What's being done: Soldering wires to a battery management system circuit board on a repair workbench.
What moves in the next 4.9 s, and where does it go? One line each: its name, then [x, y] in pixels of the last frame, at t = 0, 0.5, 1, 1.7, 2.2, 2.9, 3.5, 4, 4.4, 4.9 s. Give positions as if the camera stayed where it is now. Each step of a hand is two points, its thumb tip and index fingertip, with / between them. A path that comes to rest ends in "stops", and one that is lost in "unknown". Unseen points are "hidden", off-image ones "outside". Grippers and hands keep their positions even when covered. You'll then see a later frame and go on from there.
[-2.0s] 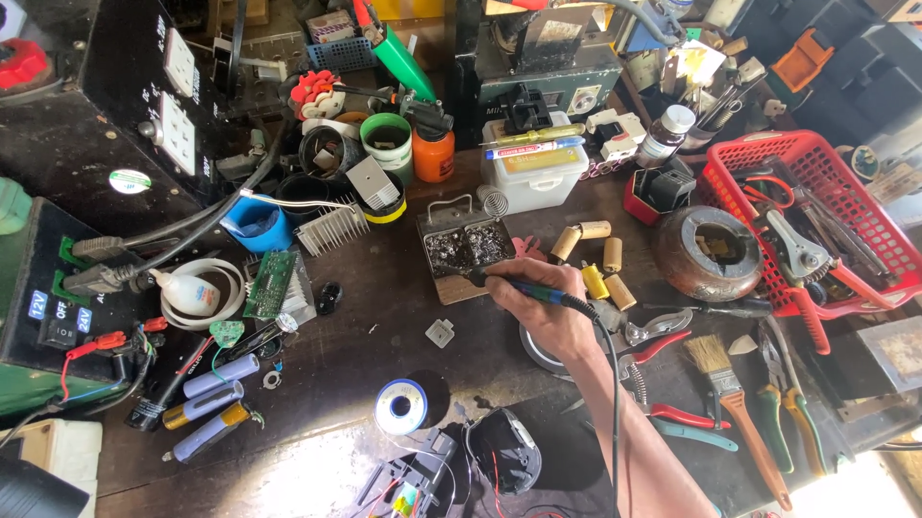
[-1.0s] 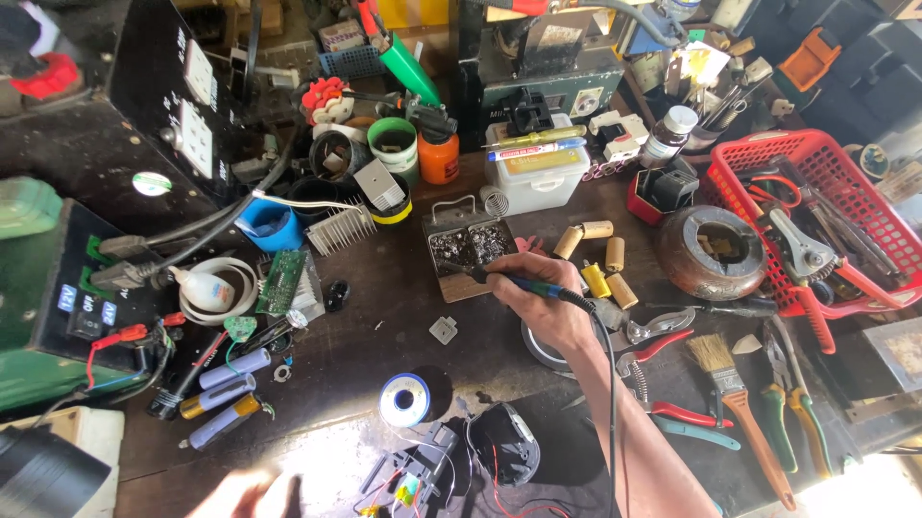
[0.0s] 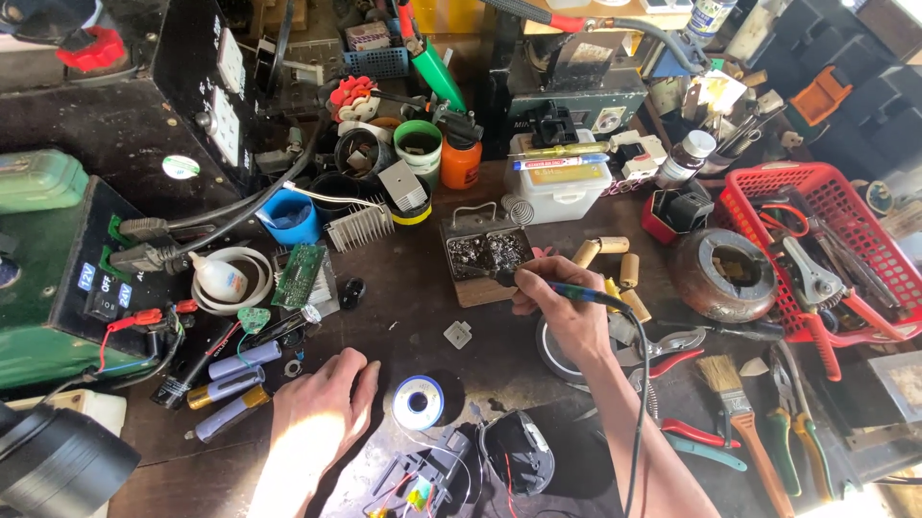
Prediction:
soldering iron with blue and green handle: [547, 285] [552, 286] [581, 306] outside outside outside outside outside outside outside
blue spool of solder wire: [418, 401] [418, 401] [418, 401] [418, 401] [413, 410] outside outside stops
left hand: [375, 368]/[357, 382] [374, 367]/[357, 379] [370, 367]/[351, 378] [375, 405]/[390, 377] [405, 451]/[430, 387] outside/[161, 512] [331, 443]/[344, 439] outside outside outside
right hand: [521, 276]/[516, 277] [526, 279]/[524, 279] [542, 287]/[536, 301] outside outside outside outside outside outside outside

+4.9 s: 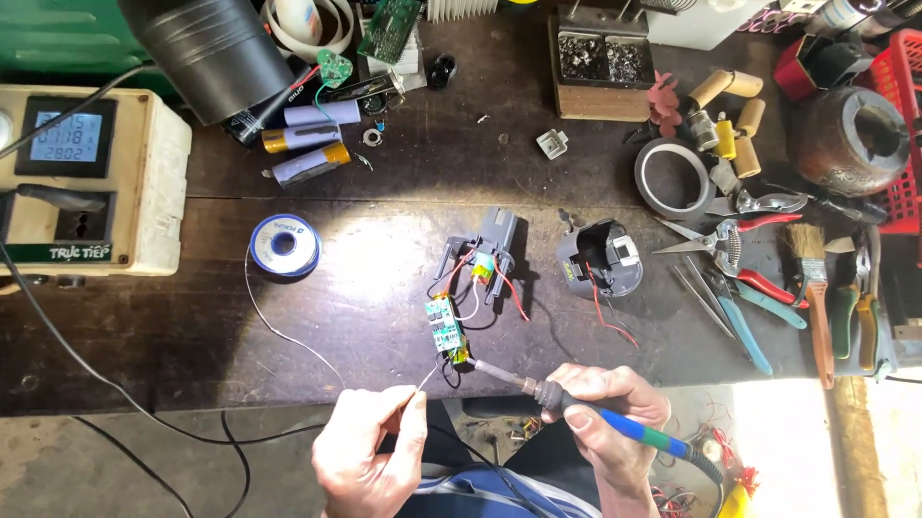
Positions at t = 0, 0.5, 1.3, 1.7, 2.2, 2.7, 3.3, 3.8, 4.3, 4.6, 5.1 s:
soldering iron with blue and green handle: [559, 400] [551, 399] [544, 397] [544, 397] [544, 398] [544, 398] [554, 397] [552, 393] [547, 392] [584, 392] [615, 402]
left hand: [417, 399]/[416, 395] [430, 391]/[422, 390] [432, 387]/[425, 388] [431, 388]/[424, 387] [432, 387]/[424, 385] [432, 387]/[425, 386] [433, 387]/[425, 385] [433, 375]/[434, 380] [433, 376]/[432, 379] [391, 365]/[395, 370] [410, 361]/[395, 317]
right hand: [569, 412]/[575, 394] [548, 411]/[561, 390] [540, 408]/[556, 391] [539, 408]/[556, 392] [538, 410]/[554, 392] [538, 410]/[554, 392] [549, 410]/[563, 393] [544, 406]/[560, 388] [541, 405]/[556, 389] [587, 405]/[593, 386] [655, 417]/[625, 407]

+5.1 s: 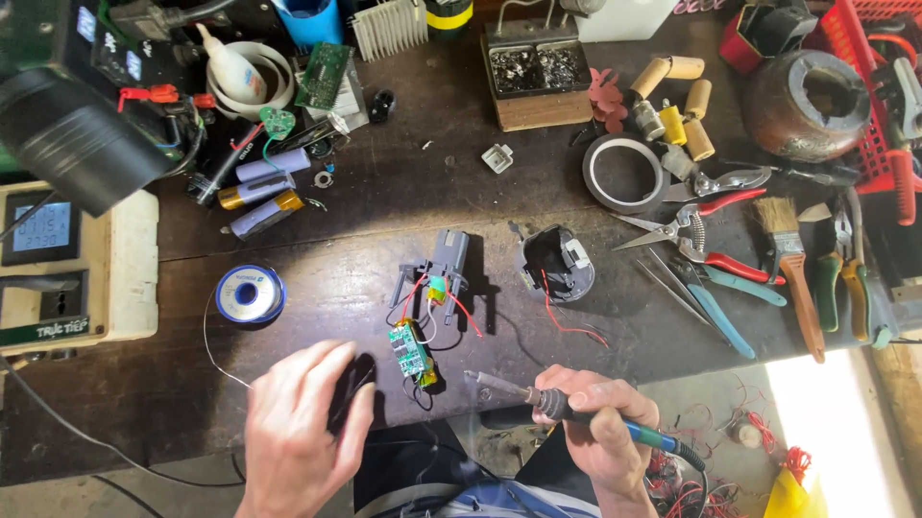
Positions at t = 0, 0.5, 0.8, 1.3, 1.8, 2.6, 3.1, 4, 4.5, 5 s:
soldering iron with blue and green handle: [562, 407] [557, 416] [573, 418] [577, 400] [562, 419] [541, 415] [538, 412] stops
green circuit board and battery wired to grey plastic housing: [418, 327] [426, 342] [436, 340] [457, 355] [443, 336] stops
left hand: [371, 388]/[350, 349] [408, 370]/[409, 331] [421, 381]/[431, 318] [440, 376]/[435, 359] [421, 345]/[432, 330] [426, 361]/[423, 332] stops
right hand: [601, 418]/[573, 411] [567, 432]/[567, 411] [606, 429]/[585, 417] [608, 432]/[587, 404] [565, 435]/[579, 413] [537, 432]/[557, 414] [534, 429]/[550, 412] [524, 433]/[543, 423] stops

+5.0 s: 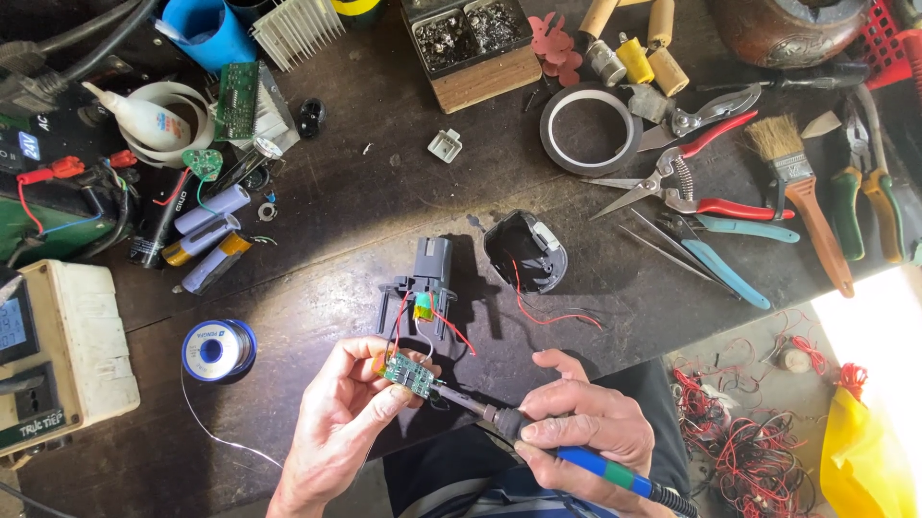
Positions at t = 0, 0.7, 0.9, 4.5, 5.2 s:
soldering iron with blue and green handle: [519, 427] [553, 420] [584, 433] [534, 462] [437, 391]
metal tweezers: [663, 246] [663, 246] [663, 246] hidden [451, 414]
right hand: [514, 447]/[528, 439] [563, 436]/[568, 416] [597, 453]/[599, 427] [541, 493]/[503, 467] [424, 423]/[421, 417]

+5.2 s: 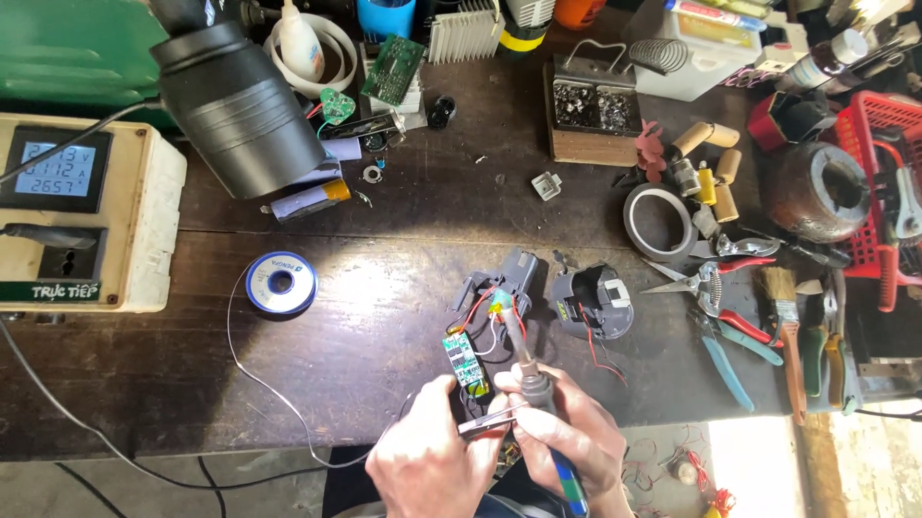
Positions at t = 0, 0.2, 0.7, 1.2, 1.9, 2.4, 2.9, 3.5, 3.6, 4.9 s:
soldering iron with blue and green handle: [537, 391] [589, 393] [514, 412] [528, 393] [548, 399] [642, 398] [651, 396] [657, 383] [655, 380] [629, 375]
green circuit board and battery wired to grey plastic housing: [473, 345] [465, 350] [461, 365] [456, 358] [456, 358] [456, 358] [456, 358] [445, 355] [449, 353] [465, 363]
metal tweezers: [487, 422] [482, 414] [430, 404] [408, 420] [393, 429] [359, 430] [365, 420] [400, 415] [414, 407] [468, 419]
left hand: [510, 404]/[449, 374] [486, 387]/[445, 377] [423, 410]/[422, 369] [427, 425]/[390, 377] [370, 444]/[372, 424] [340, 444]/[348, 425] [370, 425]/[358, 408] [428, 405]/[400, 369] [437, 397]/[414, 363] [434, 374]/[425, 368]
right hand: [512, 418]/[521, 411] [548, 409]/[569, 416] [480, 414]/[498, 431] [484, 401]/[513, 414] [501, 413]/[537, 420] [595, 410]/[643, 416] [638, 413]/[659, 402] [630, 398]/[659, 407] [622, 398]/[655, 405] [585, 418]/[612, 369]

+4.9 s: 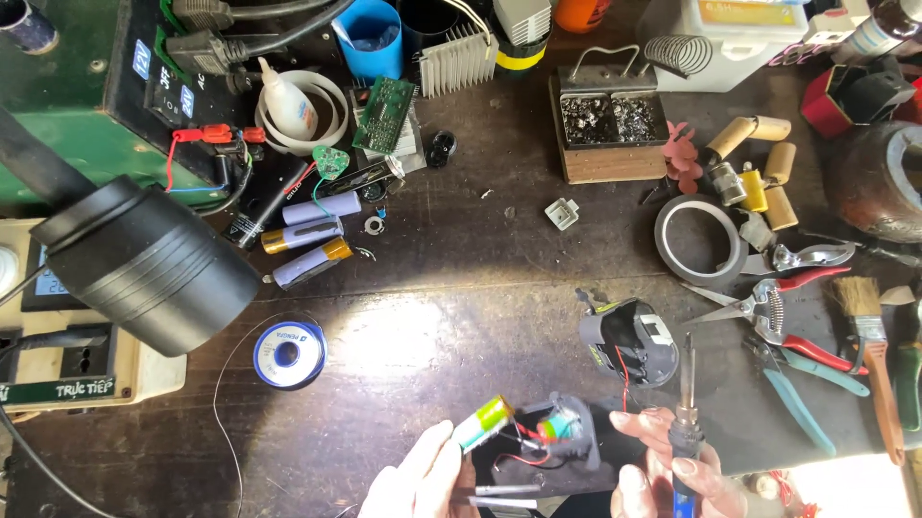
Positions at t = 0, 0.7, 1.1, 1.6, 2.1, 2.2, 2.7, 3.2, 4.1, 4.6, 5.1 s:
soldering iron with blue and green handle: [686, 436] [686, 438] [684, 437] [682, 442] [681, 442] [678, 446] [640, 517] [587, 506] [475, 419] stops
green circuit board and battery wired to grey plastic housing: [497, 423] [496, 436] [479, 419] [452, 409] [481, 400] [479, 400] [485, 394] [485, 394] [470, 413] stops
metal tweezers: [501, 496] [503, 508] [460, 510] [456, 484] [452, 457] [434, 464] [417, 503] [428, 502] outside outside [385, 513]
left hand: [462, 445]/[452, 438] [462, 458]/[450, 459] [466, 443]/[435, 432] [429, 455]/[399, 427] [469, 455]/[444, 432] [465, 474]/[431, 439] outside/[427, 507] outside/[437, 507] outside/[410, 508] [404, 500]/[405, 484] [409, 496]/[404, 480]
right hand: [637, 484]/[664, 431] [642, 471]/[679, 465] [635, 468]/[680, 462] [640, 468]/[679, 468] [631, 475]/[679, 473] [629, 477]/[677, 471] outside/[610, 490] [540, 514]/outside [483, 444]/[453, 435] [484, 444]/[464, 434] [486, 445]/[468, 435]

